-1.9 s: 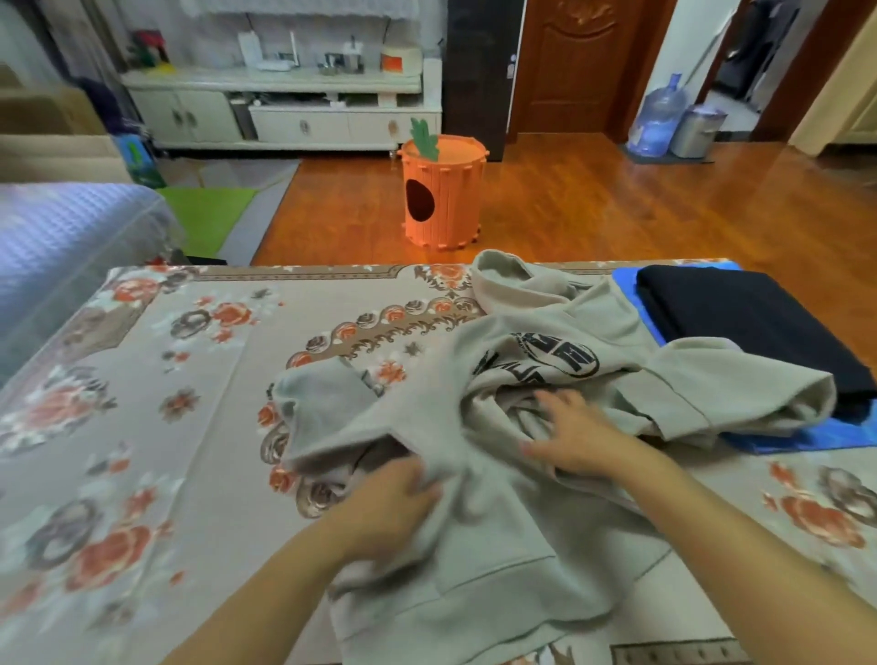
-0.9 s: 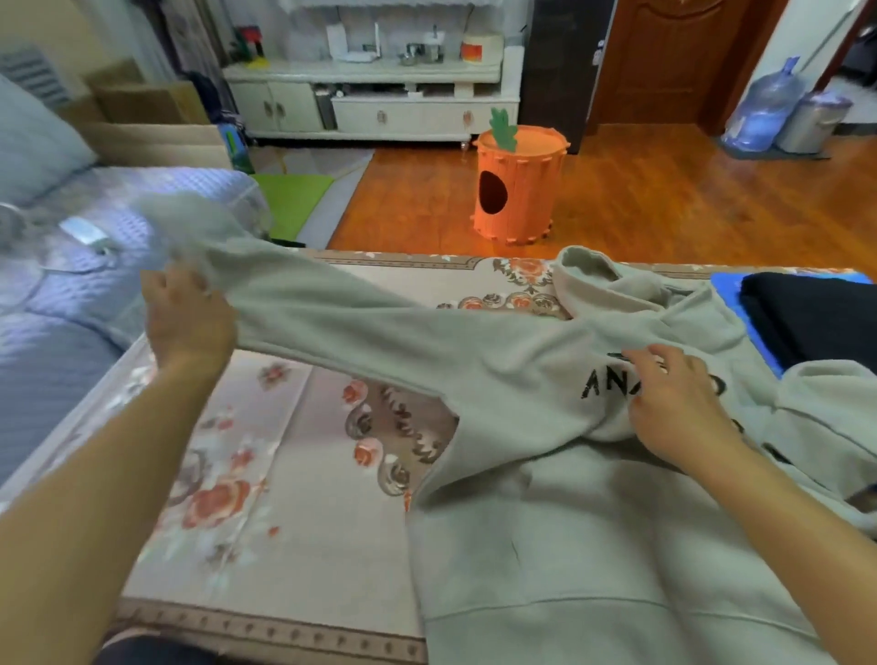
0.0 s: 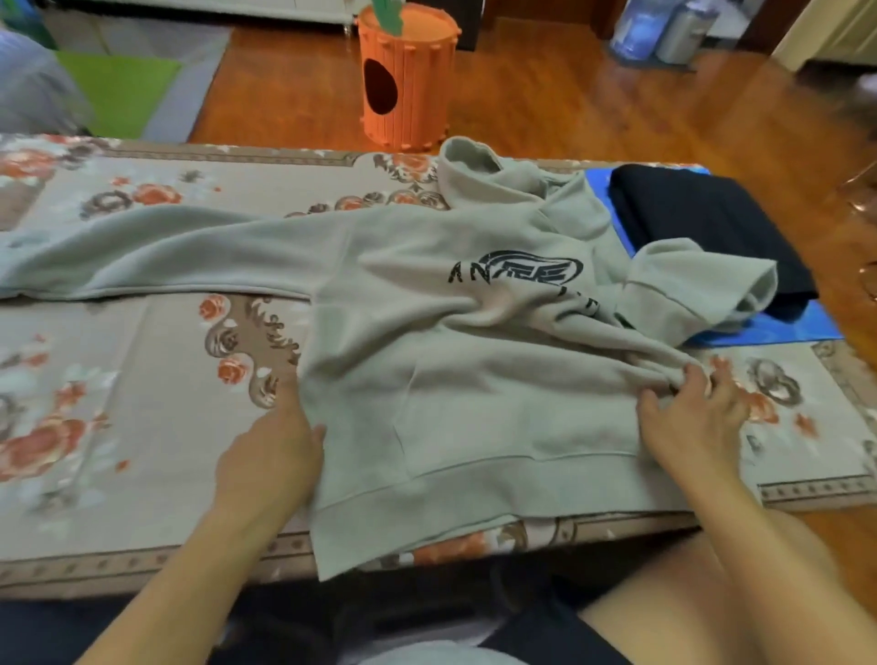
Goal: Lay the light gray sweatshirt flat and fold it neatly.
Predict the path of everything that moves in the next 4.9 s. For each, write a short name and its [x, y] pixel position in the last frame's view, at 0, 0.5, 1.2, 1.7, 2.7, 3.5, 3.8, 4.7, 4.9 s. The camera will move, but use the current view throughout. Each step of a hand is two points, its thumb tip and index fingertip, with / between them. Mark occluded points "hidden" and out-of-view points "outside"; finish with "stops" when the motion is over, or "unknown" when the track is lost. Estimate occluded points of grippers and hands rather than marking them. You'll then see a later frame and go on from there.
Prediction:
light gray hooded sweatshirt: [500, 336] [461, 328] [466, 345] [470, 331] [459, 301] [390, 298] [356, 302] [368, 337] [349, 361]
left hand: [320, 419]/[293, 366] [289, 441]/[272, 410] [332, 477]/[335, 473] [275, 247]/[259, 221] [96, 214]/[99, 215] outside outside [129, 443]/[117, 398] [33, 444]/outside
right hand: [648, 395]/[692, 369] [610, 399]/[618, 359] [588, 493]/[546, 462] [478, 181]/[481, 153] [427, 46]/[448, 52] [297, 241]/[317, 213] [269, 231]/[281, 201] [481, 299]/[498, 277] [526, 306]/[537, 288]

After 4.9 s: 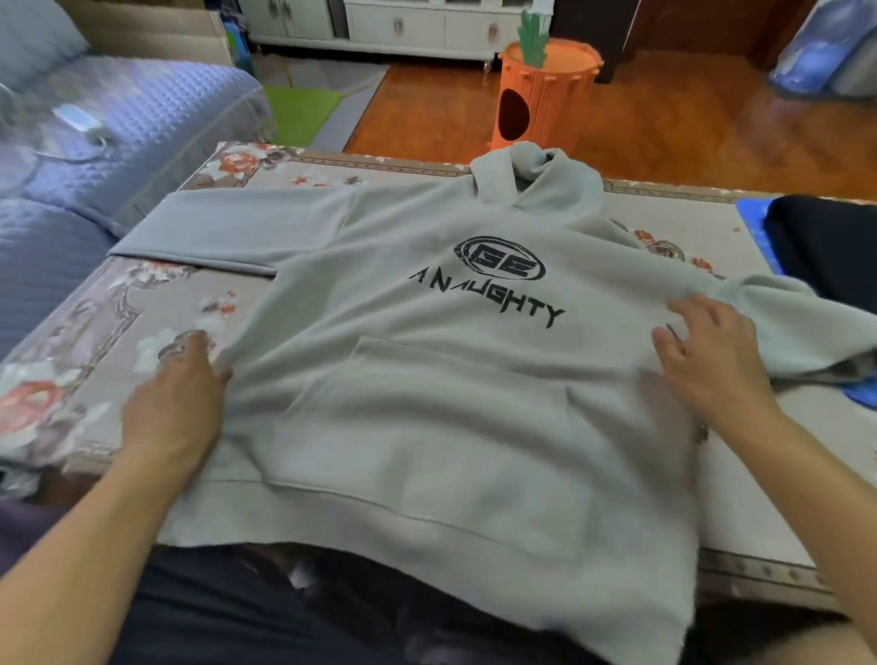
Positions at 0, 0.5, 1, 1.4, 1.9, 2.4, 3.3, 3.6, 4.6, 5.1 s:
light gray hooded sweatshirt: [473, 350] [493, 361] [481, 347] [485, 343] [483, 343] [501, 337] [596, 319] [548, 335] [586, 331] [580, 333]
left hand: [223, 371]/[203, 349] [277, 407]/[246, 367] [598, 345]/[590, 314] [594, 348]/[590, 312] [591, 351]/[587, 316] [592, 350]/[584, 324] [651, 157]/[652, 144] [648, 247]/[647, 211] [657, 248]/[644, 237] [657, 254]/[646, 234]
right hand: [661, 325]/[672, 309] [728, 422]/[727, 384] [771, 363]/[760, 336] outside outside outside outside outside outside outside

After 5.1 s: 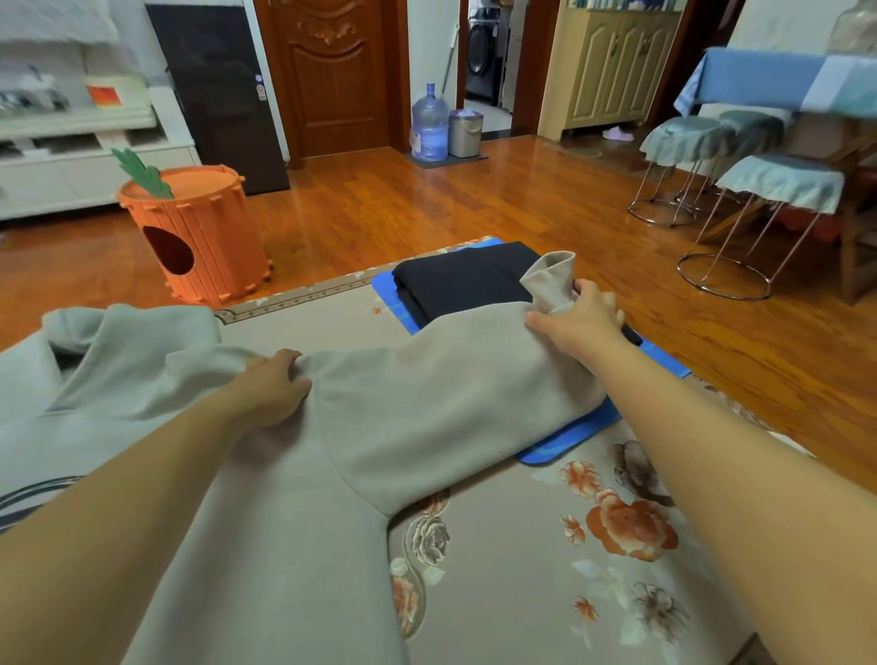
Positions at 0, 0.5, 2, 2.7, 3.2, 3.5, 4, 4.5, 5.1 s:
light gray hooded sweatshirt: [233, 548] [233, 551] [126, 599] [80, 629] outside outside outside outside [81, 595]
left hand: [305, 377]/[291, 355] [298, 357]/[289, 358] outside outside outside outside unknown
right hand: [527, 308]/[570, 287] [630, 305]/[644, 266] [156, 330]/[162, 314] [227, 399]/[254, 372] outside/[345, 614] [406, 663]/[407, 561] outside/[408, 623] [156, 516]/[164, 463] [63, 346]/[71, 333]

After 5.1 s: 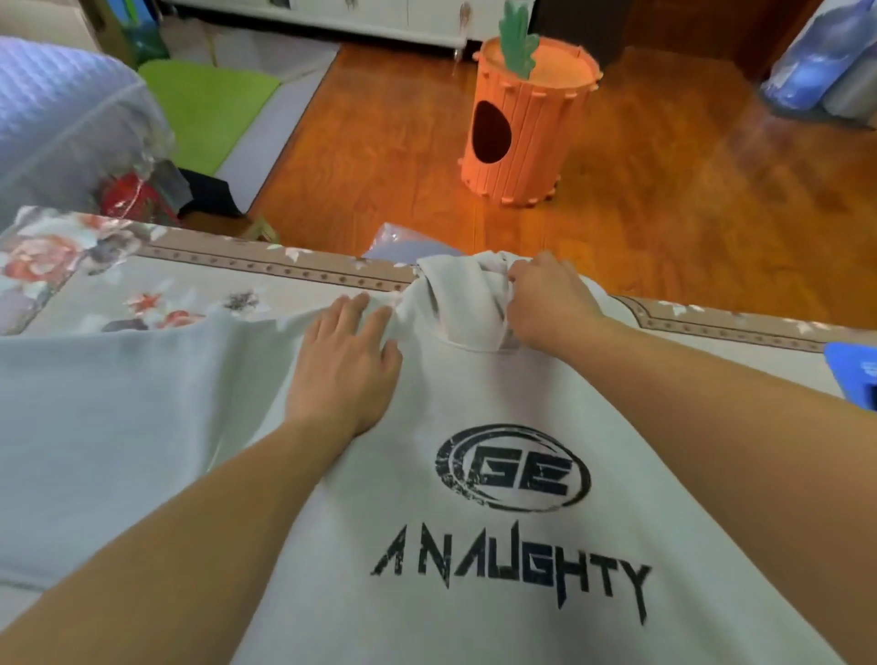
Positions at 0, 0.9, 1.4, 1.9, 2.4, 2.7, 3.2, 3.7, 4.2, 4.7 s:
light gray hooded sweatshirt: [500, 583] [498, 539] [511, 531] [513, 561] [510, 599] [514, 598] [503, 598] [515, 646] outside outside
left hand: [387, 341]/[381, 312] [391, 342]/[383, 306] [379, 338]/[375, 307] [384, 339]/[381, 312] [387, 320]/[386, 330] [482, 353]/[443, 297] [405, 293]/[411, 306] [415, 342]/[424, 323] [437, 563]/[437, 479] [460, 482]/[455, 393]
right hand: [522, 299]/[516, 277] [459, 320]/[460, 311] [491, 260]/[487, 255] [556, 176]/[572, 195] [621, 298]/[600, 252] [634, 266]/[636, 270] [701, 351]/[682, 263] [784, 317]/[764, 314] [744, 618]/[692, 549] [656, 498]/[618, 411]

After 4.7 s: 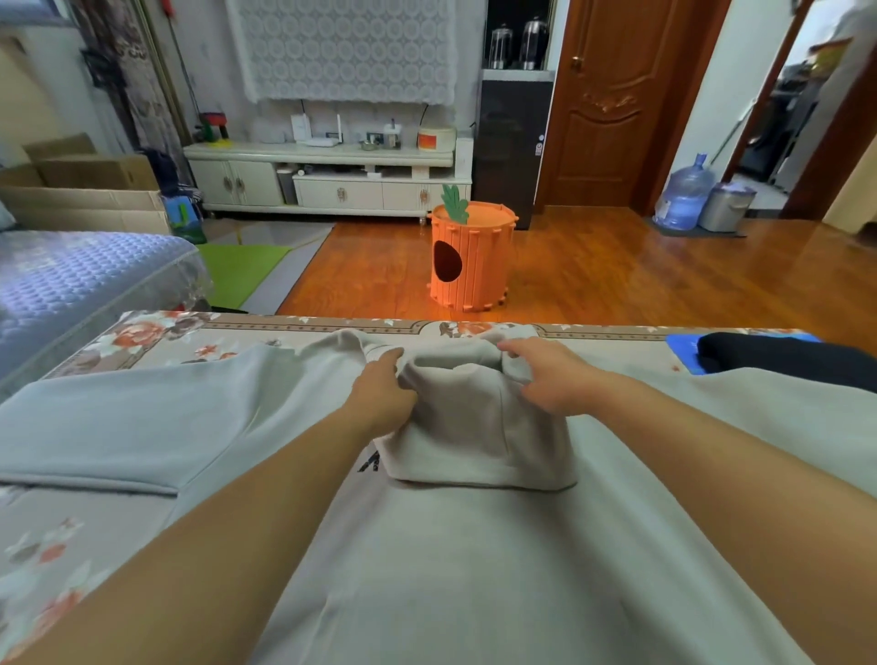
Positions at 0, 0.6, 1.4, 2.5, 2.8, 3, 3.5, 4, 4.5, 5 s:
light gray hooded sweatshirt: [473, 528] [456, 501] [460, 524] [471, 550] [471, 544] [468, 545] [469, 544] [473, 544] [470, 554] [470, 563]
left hand: [407, 392]/[402, 350] [404, 234]/[405, 249] [357, 367]/[364, 373] [342, 436]/[344, 437] [386, 433]/[384, 442] [386, 419]/[388, 405] [375, 405]/[383, 421] [379, 416]/[378, 423] [360, 425]/[360, 437] [362, 426]/[360, 446]
right hand: [524, 388]/[497, 346] [553, 225]/[539, 207] [559, 350]/[544, 345] [625, 482]/[595, 465] [554, 425]/[559, 433] [546, 445]/[536, 424] [546, 416]/[555, 422] [504, 433]/[511, 432] [454, 483]/[485, 500] [519, 472]/[538, 521]

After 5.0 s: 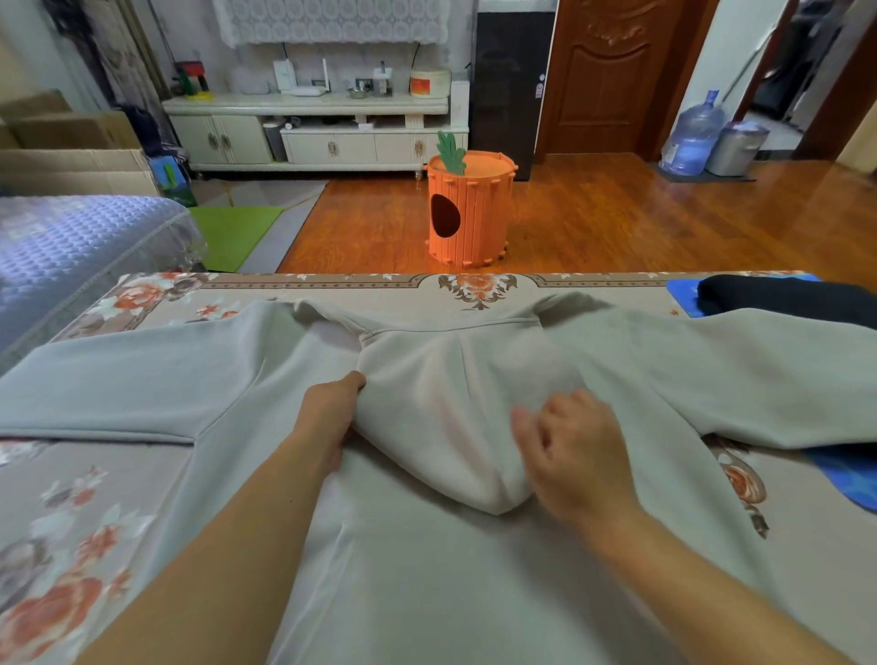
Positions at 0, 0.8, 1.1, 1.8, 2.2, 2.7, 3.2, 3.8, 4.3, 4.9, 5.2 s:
light gray hooded sweatshirt: [473, 494] [466, 482] [461, 484] [456, 479] [457, 478] [428, 475] [397, 470] [360, 471] [462, 495] [453, 504] [450, 504]
left hand: [365, 373]/[364, 393] [453, 389]/[443, 358] [467, 442]/[462, 390] [429, 317]/[425, 297] [373, 326]/[355, 307] [11, 443]/[8, 440] outside outside [266, 468]/[283, 398] [190, 429]/[216, 386] [250, 390]/[262, 349]
right hand: [516, 407]/[535, 452] [533, 376]/[550, 369] [478, 321]/[490, 279] [455, 342]/[467, 321] [454, 340]/[465, 317] [387, 324]/[397, 302] [315, 374]/[328, 358] [350, 275]/[344, 285] [547, 401]/[527, 417] [573, 481]/[565, 468] [523, 419]/[527, 388]

